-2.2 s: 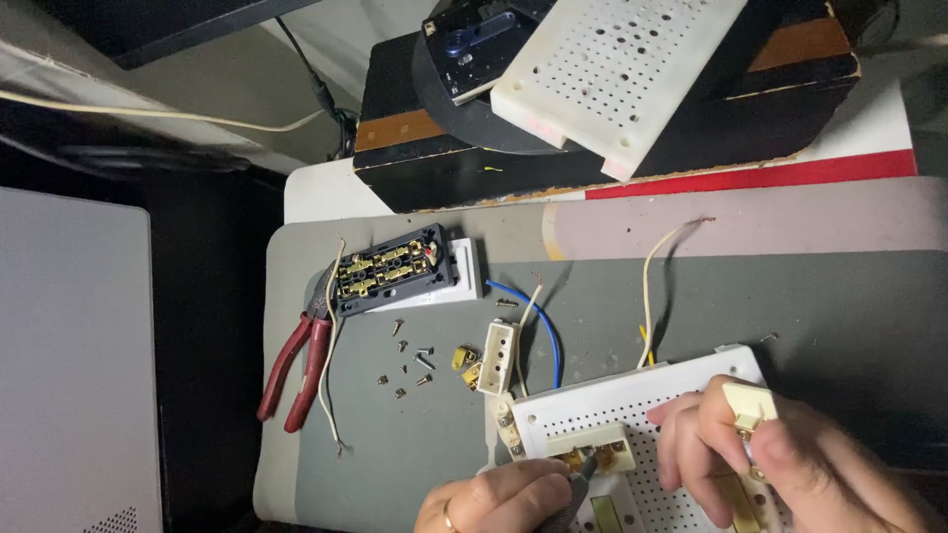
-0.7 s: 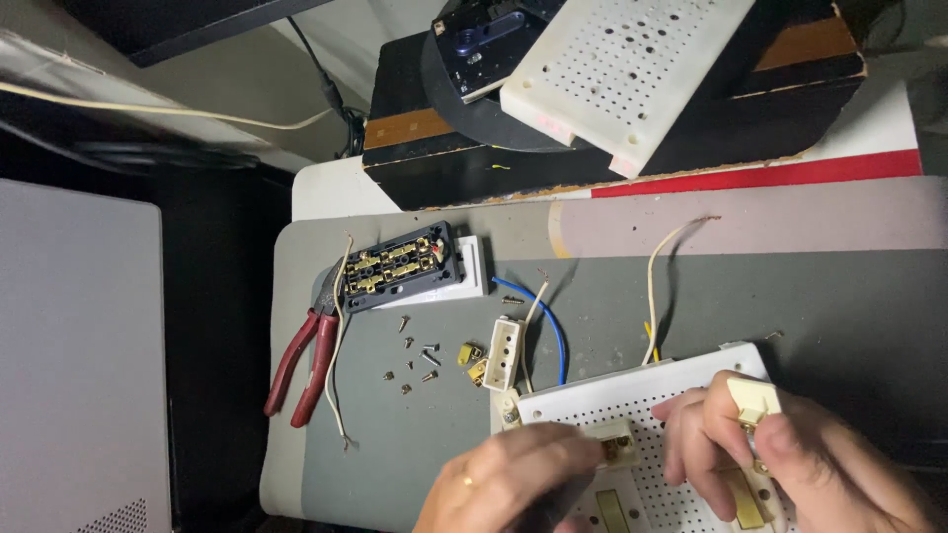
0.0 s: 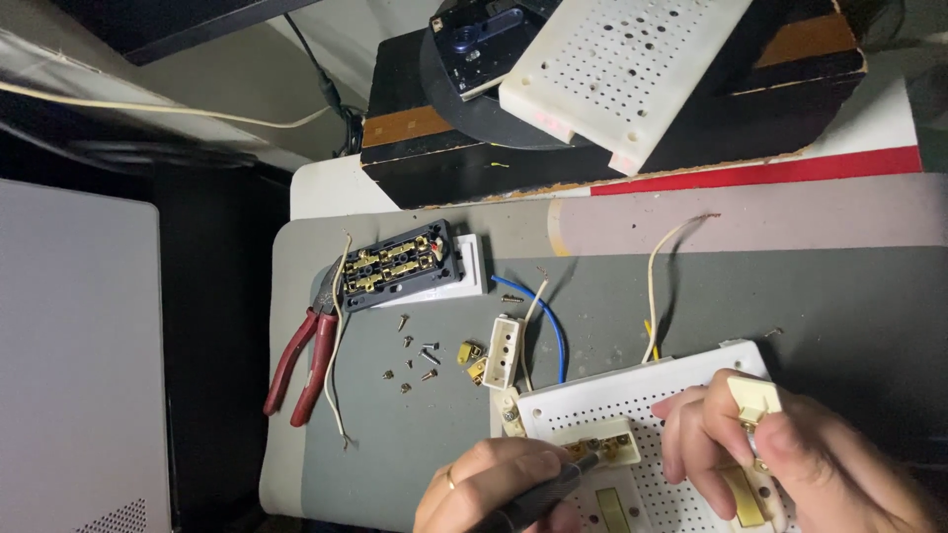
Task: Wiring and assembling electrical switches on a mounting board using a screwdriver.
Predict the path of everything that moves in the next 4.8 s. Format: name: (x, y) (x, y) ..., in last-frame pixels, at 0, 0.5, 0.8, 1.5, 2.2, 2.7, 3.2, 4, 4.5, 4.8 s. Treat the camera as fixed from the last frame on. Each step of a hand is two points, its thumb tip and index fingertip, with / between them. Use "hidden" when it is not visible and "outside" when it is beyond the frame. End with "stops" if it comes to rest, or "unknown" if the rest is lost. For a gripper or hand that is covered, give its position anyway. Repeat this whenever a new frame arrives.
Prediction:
black precision screwdriver with blue cap: (533, 502) (469, 422) (480, 428) outside outside outside outside outside outside outside
cream fuse holder cover: (755, 415) (798, 427) (845, 470) (669, 520) (663, 503) (666, 497) (667, 498) (703, 502) (724, 496) (727, 502)
left hand: (582, 486)/(555, 466) (458, 428)/(365, 341) (464, 441)/(379, 339) outside/(361, 436) outside/(356, 432) outside/(339, 509) outside outside outside outside
right hand: (774, 423)/(747, 468) (820, 427)/(779, 478) (883, 494)/(781, 519) (694, 487)/outside (681, 472)/(642, 529) (686, 463)/(641, 530) (692, 482)/outside (719, 496)/outside (728, 503)/outside (736, 508)/outside

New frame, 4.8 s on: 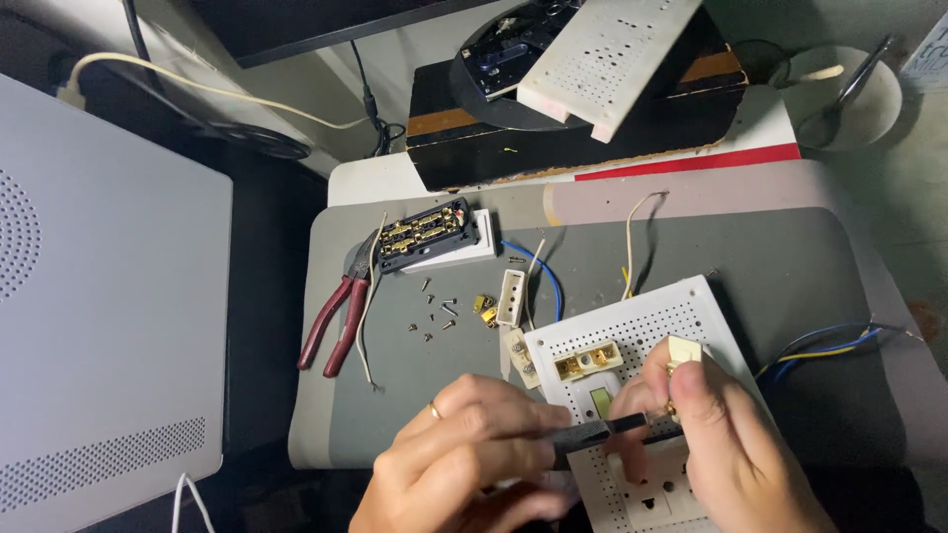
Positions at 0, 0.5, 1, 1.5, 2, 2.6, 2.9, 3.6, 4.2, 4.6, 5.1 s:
black precision screwdriver with blue cap: (563, 440) (551, 438) (553, 436) (562, 433) (569, 434) (584, 452) (629, 430) (603, 445) (600, 435) (646, 424) (645, 427)
cream fuse holder cover: (683, 366) (693, 361) (701, 365) (708, 367) (705, 379) (702, 395) (696, 378) (708, 382) (685, 380) (697, 373) (686, 377)
left hand: (570, 505)/(548, 458) (549, 475)/(528, 427) (536, 467)/(538, 418) (550, 446)/(565, 418) (562, 441)/(581, 415) (586, 467)/(617, 430) (570, 461)/(608, 407) (611, 472)/(626, 415) (599, 443)/(624, 423) (589, 445)/(626, 420) (570, 449)/(630, 413)
right hand: (688, 359)/(654, 421) (697, 365)/(659, 412) (701, 370)/(670, 412) (705, 377)/(680, 412) (721, 387)/(677, 418) (724, 404)/(697, 439) (713, 374)/(689, 416) (735, 381)/(700, 414) (700, 384)/(687, 415) (717, 370)/(701, 420) (704, 378)/(685, 418)

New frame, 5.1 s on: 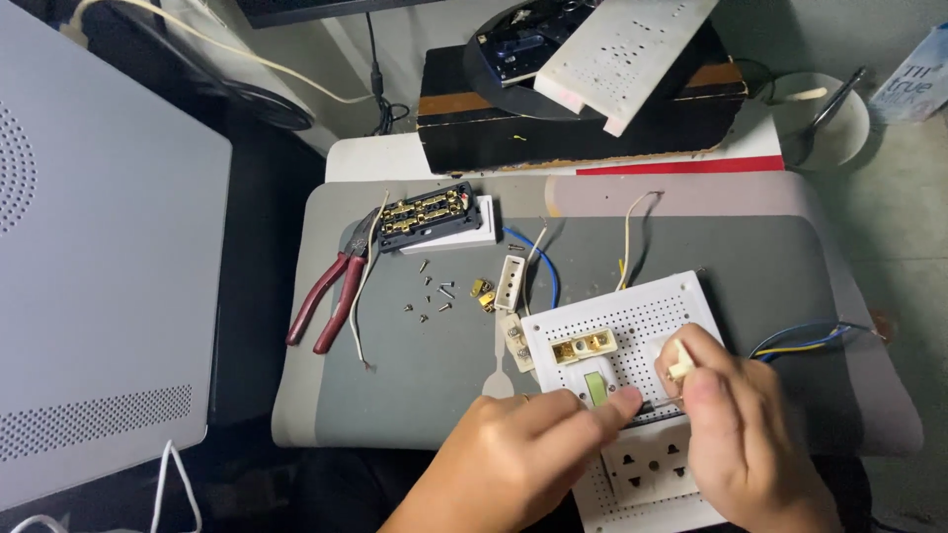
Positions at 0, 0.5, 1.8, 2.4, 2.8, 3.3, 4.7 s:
black precision screwdriver with blue cap: (643, 409) (638, 417) (642, 407) (628, 407) (637, 418) (575, 421) (375, 290)
cream fuse holder cover: (680, 364) (677, 364) (668, 355) (655, 354) (672, 362) (675, 373) (714, 252)
left hand: (569, 429)/(630, 395) (608, 435)/(623, 404) (583, 428)/(620, 396) (568, 424)/(611, 391) (623, 453)/(634, 403) (605, 465)/(601, 405) (382, 293)/(386, 229)
right hand: (699, 365)/(676, 403) (691, 359)/(677, 413) (687, 358)/(667, 395) (670, 357)/(661, 396) (695, 369)/(665, 402) (703, 355)/(644, 406) (715, 266)/(715, 239)

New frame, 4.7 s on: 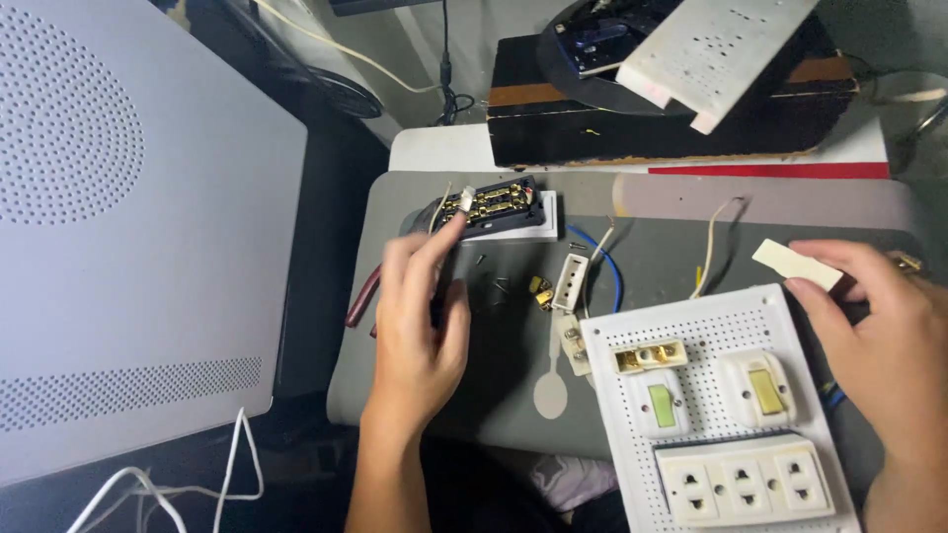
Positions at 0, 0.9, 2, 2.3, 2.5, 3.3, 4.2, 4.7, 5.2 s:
black precision screwdriver with blue cap: (443, 281) (436, 267) (400, 255) (414, 254) (407, 256) (546, 335) (645, 339) (659, 339) (675, 335)
small metal screw: hidden hidden (460, 278) (475, 281) (493, 284) (629, 383) hidden hidden hidden
left hand: (449, 285)/(459, 221) (433, 277)/(424, 261) (406, 253)/(358, 224) (420, 251)/(376, 222) (421, 258)/(373, 229) (536, 334)/(486, 293) (638, 322)/(658, 341) (671, 324)/(673, 338) (698, 324)/(705, 328)
right hand: (800, 281)/(802, 252) (811, 323)/(798, 294) unknown

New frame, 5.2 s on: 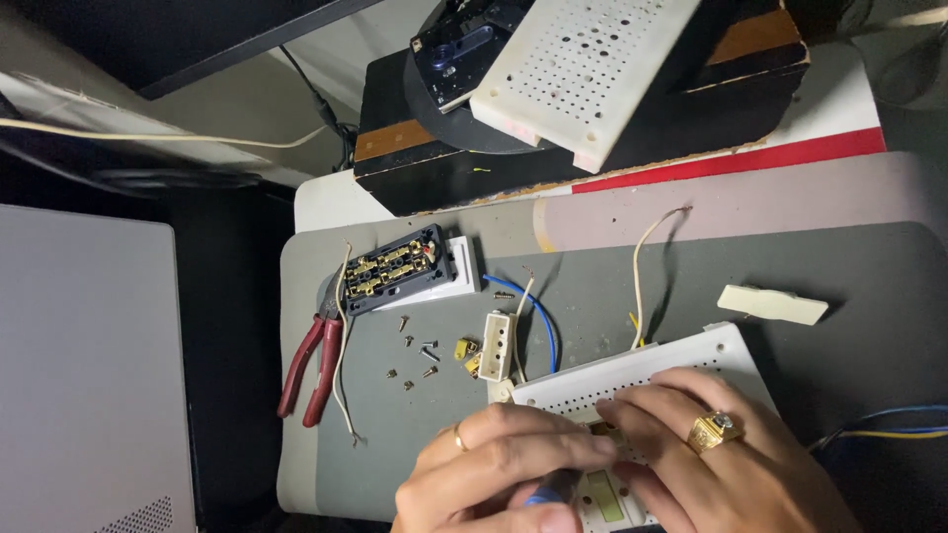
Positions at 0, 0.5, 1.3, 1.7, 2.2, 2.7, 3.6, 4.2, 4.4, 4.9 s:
black precision screwdriver with blue cap: (557, 486) (551, 472) (570, 492) (580, 503) (575, 492) (562, 497) (584, 500) (590, 524) (589, 507) (574, 502)
left hand: (576, 479)/(606, 455) (571, 513)/(574, 496) (600, 526)/(605, 456) outside/(624, 468) outside/(608, 463) (556, 512)/outside (581, 477)/outside (592, 528)/outside (617, 509)/(652, 532) outside
right hand: (616, 459)/(612, 416) (627, 460)/(623, 419) (644, 465)/(614, 400) (641, 468)/(617, 398) (637, 465)/(617, 399) (639, 468)/(612, 404) (647, 468)/(614, 398) (694, 453)/(662, 369) (699, 440)/(677, 362) (704, 438)/(679, 364)

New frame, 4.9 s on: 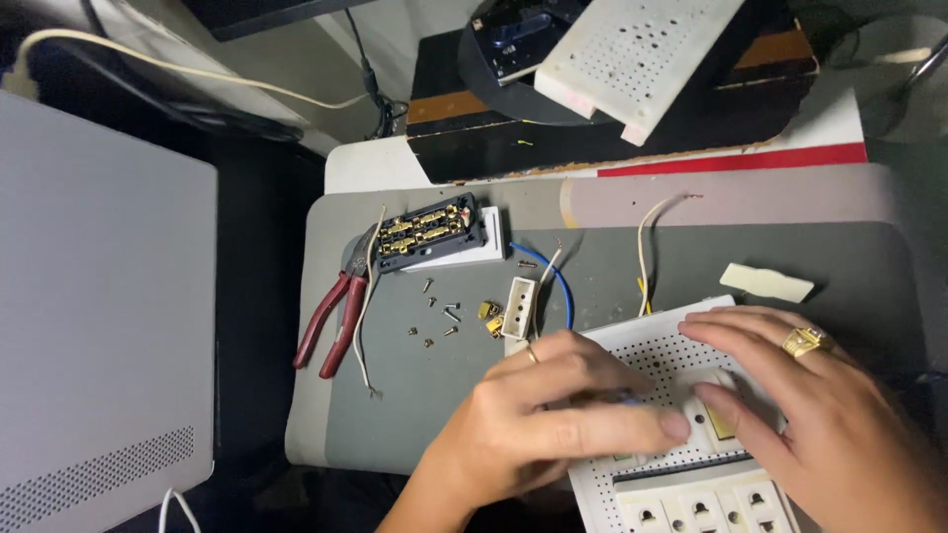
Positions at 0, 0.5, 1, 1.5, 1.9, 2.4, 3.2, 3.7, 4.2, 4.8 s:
black precision screwdriver with blue cap: (627, 400) (644, 419) (629, 409) (392, 306) (402, 308) (401, 377) stops
cream fuse holder cover: (766, 283) (766, 283) (766, 283) (766, 283) (796, 290) (665, 398) (600, 392) stops
left hand: (633, 435)/(682, 440) (644, 454)/(704, 467) (631, 431)/(679, 440) (403, 318)/(347, 261) (411, 340)/(402, 290) (498, 390)/(492, 354) (587, 405)/(565, 382) (582, 406)/(557, 392) (587, 401)/(556, 395) (577, 403)/(570, 385)
right hand: (705, 395)/(687, 330) (707, 391)/(685, 326) (705, 389)/(686, 325) (779, 294)/(763, 249) (799, 292)/(798, 260) (673, 413)/(668, 386) (634, 401)/(630, 370) (644, 398)/(636, 400) (636, 395)/(613, 377) (649, 396)/(623, 378)

